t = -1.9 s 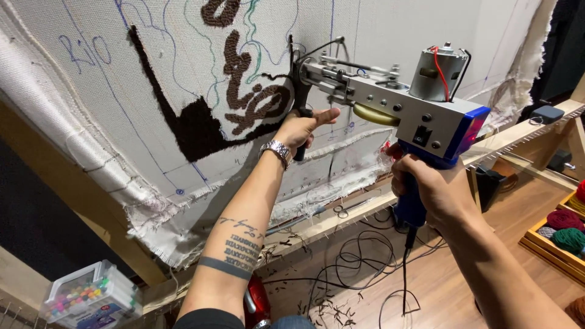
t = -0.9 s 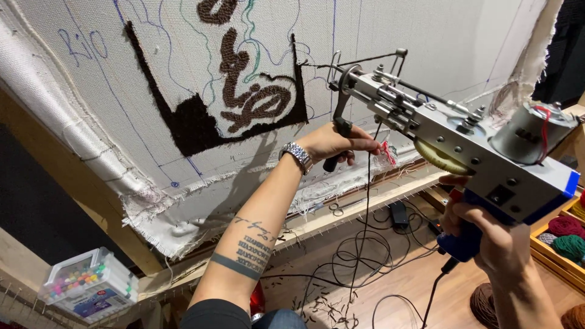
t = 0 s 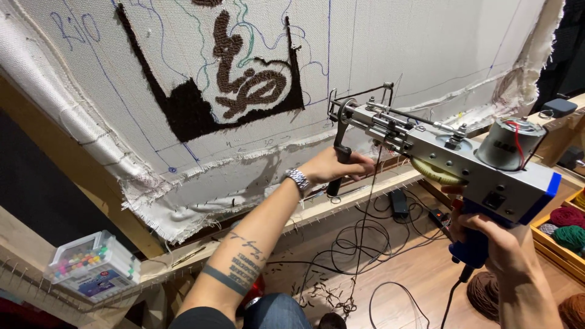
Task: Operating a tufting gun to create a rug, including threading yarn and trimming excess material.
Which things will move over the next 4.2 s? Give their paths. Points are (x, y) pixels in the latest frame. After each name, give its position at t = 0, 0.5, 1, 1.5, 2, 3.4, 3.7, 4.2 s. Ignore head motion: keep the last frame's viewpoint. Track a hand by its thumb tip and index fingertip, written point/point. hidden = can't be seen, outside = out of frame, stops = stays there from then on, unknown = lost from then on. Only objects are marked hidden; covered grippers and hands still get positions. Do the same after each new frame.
silver and blue tufting gun: (466, 172) (475, 162) (481, 159) (484, 161) (469, 167) (415, 161) (382, 167) (380, 158)
left hand: (369, 169)/(371, 167) (308, 114)/(304, 107) (328, 123)/(316, 110) (318, 35)/(312, 43) (372, 172)/(374, 156) (356, 163)/(353, 159) (338, 152)/(332, 148) (336, 154)/(327, 148)
right hand: (462, 217)/(456, 213) (467, 212)/(466, 220) (473, 212)/(462, 206) (474, 215)/(470, 216) (468, 220)/(467, 211) (413, 208)/(416, 205) (388, 202)/(391, 199) (374, 203)/(379, 202)

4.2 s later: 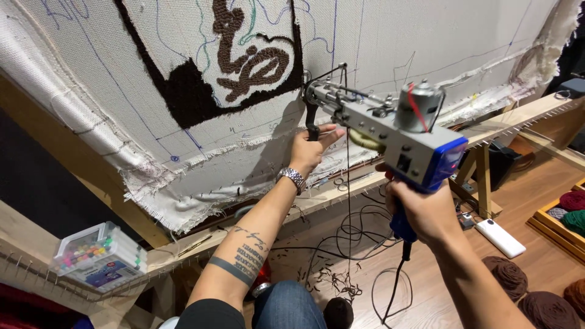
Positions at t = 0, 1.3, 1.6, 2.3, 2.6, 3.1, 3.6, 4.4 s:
silver and blue tufting gun: (393, 139) (386, 122) (386, 117) (386, 111) (387, 110) (400, 118) (385, 101) (386, 87)
left hand: (345, 136)/(334, 130) (337, 120)/(325, 113) (334, 114)/(325, 108) (334, 109)/(324, 102) (331, 106)/(325, 100) (339, 114)/(341, 109) (337, 98)/(333, 94) (331, 83)/(326, 84)
right hand: (388, 187)/(393, 186) (376, 176)/(378, 179) (375, 171)/(374, 179) (371, 167)/(373, 179) (370, 166)/(367, 178) (383, 177)/(385, 180) (368, 160)/(365, 176) (361, 147)/(359, 161)

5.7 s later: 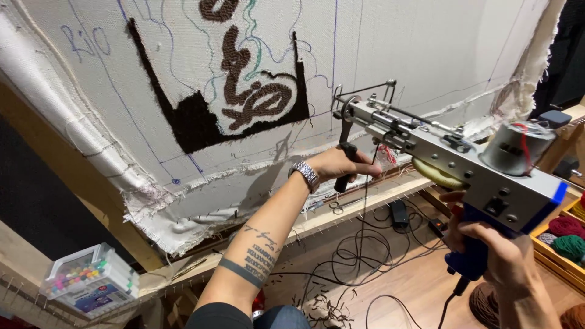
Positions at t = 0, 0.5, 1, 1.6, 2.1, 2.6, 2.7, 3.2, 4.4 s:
silver and blue tufting gun: (471, 174) (435, 178) (425, 173) (375, 171) (383, 160) (383, 152) (384, 150) (384, 145) (413, 161)
left hand: (380, 171)/(378, 175) (362, 176)/(364, 177) (354, 175)/(360, 170) (335, 156)/(332, 152) (334, 152)/(331, 151) (327, 146)/(325, 146) (326, 147)/(323, 147) (320, 139)/(319, 140) (345, 150)/(350, 150)
right hand: (460, 223)/(443, 203) (432, 224)/(428, 215) (423, 217)/(424, 213) (374, 210)/(379, 217) (377, 202)/(376, 212) (371, 198)/(370, 208) (372, 197)/(371, 206) (367, 190)/(364, 206) (406, 205)/(405, 204)

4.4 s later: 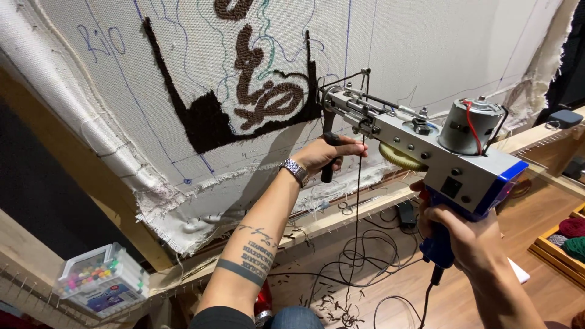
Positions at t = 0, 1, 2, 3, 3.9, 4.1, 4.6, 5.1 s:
silver and blue tufting gun: (433, 161) (397, 142) (396, 126) (463, 136) (522, 159) (523, 166) (494, 171) (464, 175)
left hand: (361, 150)/(365, 150) (347, 128)/(346, 131) (338, 117)/(336, 125) (373, 128)/(380, 131) (331, 132)/(328, 120) (329, 124)/(330, 117) (352, 157)/(345, 162) (383, 178)/(386, 177)
right hand: (428, 207)/(425, 205) (388, 195)/(390, 204) (380, 181)/(381, 187) (449, 188)/(433, 162) (513, 212)/(502, 214) (512, 218)/(500, 207) (493, 222)/(483, 206) (472, 223)/(462, 207)

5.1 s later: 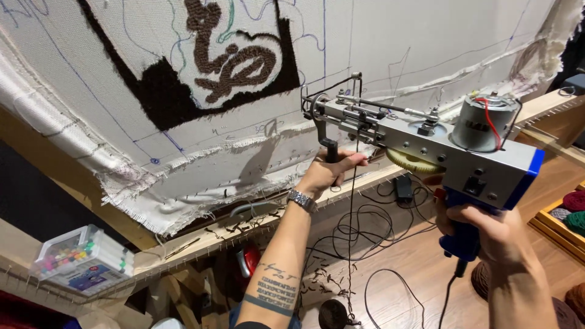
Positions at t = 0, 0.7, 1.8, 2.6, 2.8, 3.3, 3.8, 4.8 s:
silver and blue tufting gun: (448, 155) (433, 156) (411, 151) (384, 141) (385, 126) (373, 144) (376, 135) (368, 117)
left hand: (359, 158)/(364, 157) (352, 157)/(351, 158) (342, 144)/(342, 135) (323, 132)/(324, 123) (317, 128)/(316, 125) (313, 132)/(301, 148) (310, 122)/(296, 142) (302, 109)/(289, 129)
right hand: (451, 212)/(442, 192) (426, 209)/(410, 184) (397, 201)/(387, 179) (378, 190)/(374, 172) (375, 178)/(380, 181) (366, 199)/(386, 181) (381, 199)/(396, 181) (347, 171)/(350, 185)

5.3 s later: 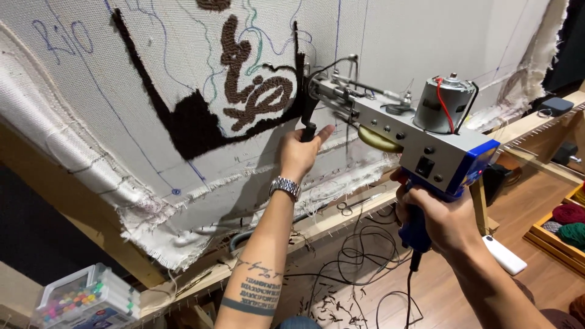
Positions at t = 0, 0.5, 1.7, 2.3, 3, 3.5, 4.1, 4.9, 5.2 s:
silver and blue tufting gun: (411, 139) (419, 126) (474, 136) (542, 177) (470, 178) (450, 168) (413, 168) (415, 154) (415, 148)
left hand: (333, 129)/(308, 139) (337, 124)/(319, 146) (367, 132)/(378, 122) (407, 187)/(405, 188) (382, 181)/(384, 183) (370, 172)/(371, 172) (357, 157)/(350, 151) (351, 145)/(346, 141) (345, 141)/(338, 139)
right hand: (405, 190)/(400, 190) (408, 190)/(406, 201) (470, 203)/(456, 175) (542, 246)/(520, 227) (475, 234)/(478, 234) (453, 224)/(456, 222) (413, 224)/(415, 231) (411, 212)/(414, 218) (411, 208)/(411, 216)

